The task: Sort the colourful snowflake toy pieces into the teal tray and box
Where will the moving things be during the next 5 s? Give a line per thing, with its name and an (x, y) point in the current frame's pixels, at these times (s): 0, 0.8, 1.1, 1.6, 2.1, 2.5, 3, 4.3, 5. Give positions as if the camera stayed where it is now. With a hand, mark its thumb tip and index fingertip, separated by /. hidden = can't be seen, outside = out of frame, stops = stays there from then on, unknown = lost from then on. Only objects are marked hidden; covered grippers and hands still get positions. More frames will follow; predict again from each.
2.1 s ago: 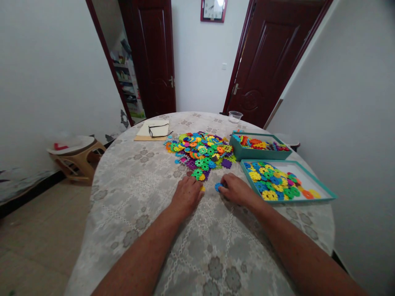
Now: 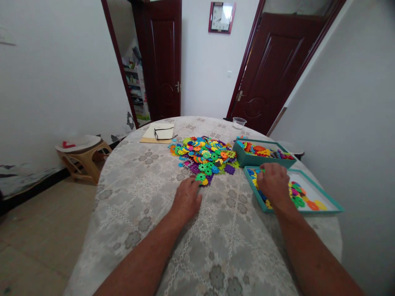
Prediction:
blue snowflake piece: hidden hidden hidden (221, 191) (226, 197) (223, 198) (235, 191) hidden hidden
green snowflake piece: hidden hidden hidden (215, 200) (215, 200) (215, 201) (228, 181) hidden hidden
purple open-frame pieces: hidden hidden (208, 209) (212, 211) (212, 211) (212, 211) (212, 211) (211, 196) (212, 192)
left hand: (199, 196)/(202, 184) (200, 199)/(203, 192) (201, 200)/(204, 193) (203, 199)/(204, 192) (213, 206)/(210, 199) (212, 204)/(211, 199) (214, 206)/(211, 199) (202, 198)/(205, 184) (206, 192)/(209, 191)
right hand: (262, 172)/(261, 168) (203, 181)/(203, 174) (208, 196)/(205, 195) (223, 187)/(218, 183) (223, 196)/(219, 194) (221, 202)/(214, 196) (229, 182)/(227, 182) (222, 205)/(221, 201) (218, 198)/(219, 195)

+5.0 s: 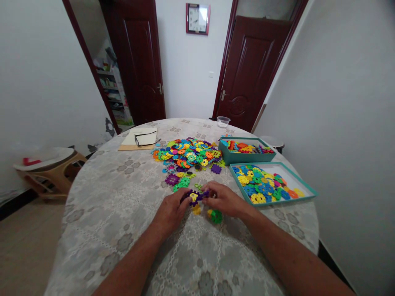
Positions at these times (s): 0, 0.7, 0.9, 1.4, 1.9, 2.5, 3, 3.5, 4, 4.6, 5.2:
purple open-frame pieces: (197, 197) (244, 140) (243, 146) hidden hidden hidden hidden hidden hidden hidden hidden
green snowflake piece: (217, 216) (217, 216) (217, 216) (217, 216) (209, 217) (205, 211) (202, 209) (202, 206) (200, 208) (201, 202) hidden
green snowflake piece: hidden (184, 202) (184, 202) (184, 202) (184, 202) (184, 202) (185, 203) (184, 207) (189, 215) (197, 203) hidden
left hand: (191, 197)/(195, 195) (182, 199)/(184, 190) (182, 201)/(183, 192) (182, 201)/(181, 198) (184, 207)/(184, 201) (184, 206)/(185, 198) (183, 207)/(184, 200) (181, 209)/(186, 204) (186, 216)/(193, 211) (192, 205)/(192, 209) (188, 202)/(191, 199)
right hand: (204, 202)/(204, 199) (239, 144)/(239, 145) (242, 151)/(241, 146) (220, 202)/(219, 200) (212, 221)/(210, 217) (206, 220)/(201, 214) (202, 217)/(195, 208) (199, 212)/(197, 206) (200, 212)/(197, 209) (196, 209)/(194, 207) (249, 170)/(246, 162)

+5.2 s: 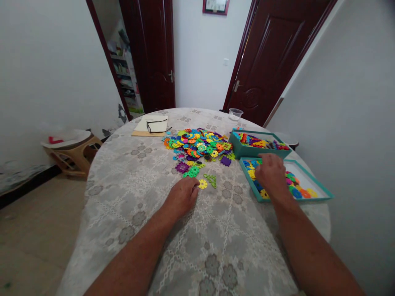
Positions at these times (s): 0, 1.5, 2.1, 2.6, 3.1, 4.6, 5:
lime triangle piece: (210, 180) (213, 182) (228, 160) hidden hidden hidden hidden
left hand: (197, 189)/(199, 187) (201, 199)/(206, 193) (200, 200)/(208, 195) (200, 201)/(207, 195) (202, 199)/(205, 198) (189, 183)/(184, 177) (190, 184)/(185, 179)
right hand: (261, 165)/(259, 156) (216, 185)/(210, 179) (229, 160)/(227, 158) (223, 151)/(220, 149) (209, 193)/(208, 190) (206, 177)/(203, 168) (192, 170)/(189, 166)

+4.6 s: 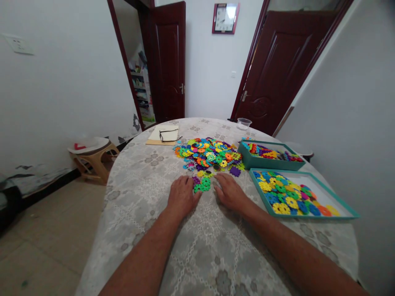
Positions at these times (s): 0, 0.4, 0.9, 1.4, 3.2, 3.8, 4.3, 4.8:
green snowflake piece: (198, 188) (198, 188) (199, 190) (207, 195) stops
lime open-frame piece: hidden hidden (214, 196) (214, 196) hidden (269, 150) (274, 142) (265, 146)
left hand: (199, 192)/(195, 185) (200, 193)/(195, 187) (201, 194)/(198, 182) (206, 201)/(206, 195) (198, 191)/(198, 184) (200, 192)/(197, 185) stops
right hand: (216, 186)/(213, 177) (202, 179)/(199, 175) (220, 201)/(211, 195) (219, 199)/(217, 196) unknown

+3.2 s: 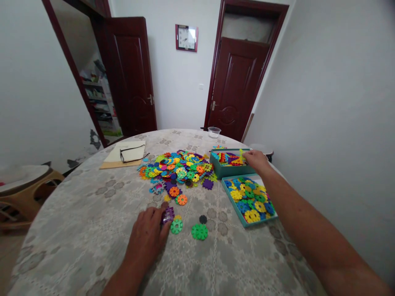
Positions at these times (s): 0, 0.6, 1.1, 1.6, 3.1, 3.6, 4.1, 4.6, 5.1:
lime open-frame piece: hidden (237, 158) (240, 151) (234, 155) hidden hidden hidden hidden hidden
small black snowflake piece: (203, 220) (203, 220) (203, 220) (203, 220) (203, 220) (203, 220) (203, 220) (206, 219) (204, 229)

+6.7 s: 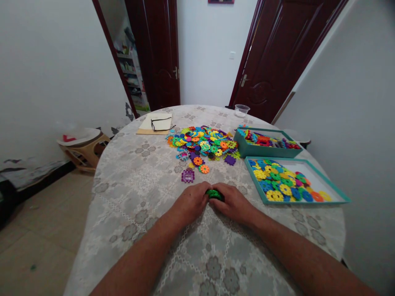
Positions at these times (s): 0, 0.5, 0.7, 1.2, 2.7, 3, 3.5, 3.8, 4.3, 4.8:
stacked green snowflake pieces: (215, 194) (263, 166) hidden hidden hidden hidden hidden hidden hidden hidden
green snowflake piece: (211, 193) (262, 164) hidden hidden hidden hidden hidden hidden hidden hidden
purple square frame piece: (188, 176) (188, 176) (188, 176) (188, 176) (192, 179) (192, 180) (196, 180) (197, 180) (205, 184) (254, 139)
solid purple square piece: (230, 160) (230, 160) (230, 160) (230, 160) (230, 160) (228, 159) (226, 175) (226, 177) (208, 185) (254, 139)
left hand: (207, 196)/(212, 195) (202, 193)/(206, 187) (202, 193)/(205, 188) (201, 193)/(202, 189) (193, 185)/(196, 180) (193, 186)/(190, 171) (191, 188)/(196, 173) (193, 186)/(197, 171) (202, 184)/(206, 182) (196, 182)/(199, 181)
right hand: (213, 200)/(209, 195) (261, 168)/(261, 166) (281, 164)/(279, 158) (217, 197)/(209, 191) (229, 182)/(226, 169) (227, 163)/(228, 156) (224, 179)/(223, 171) (224, 182)/(224, 173) (211, 188)/(207, 180) (251, 145)/(252, 142)

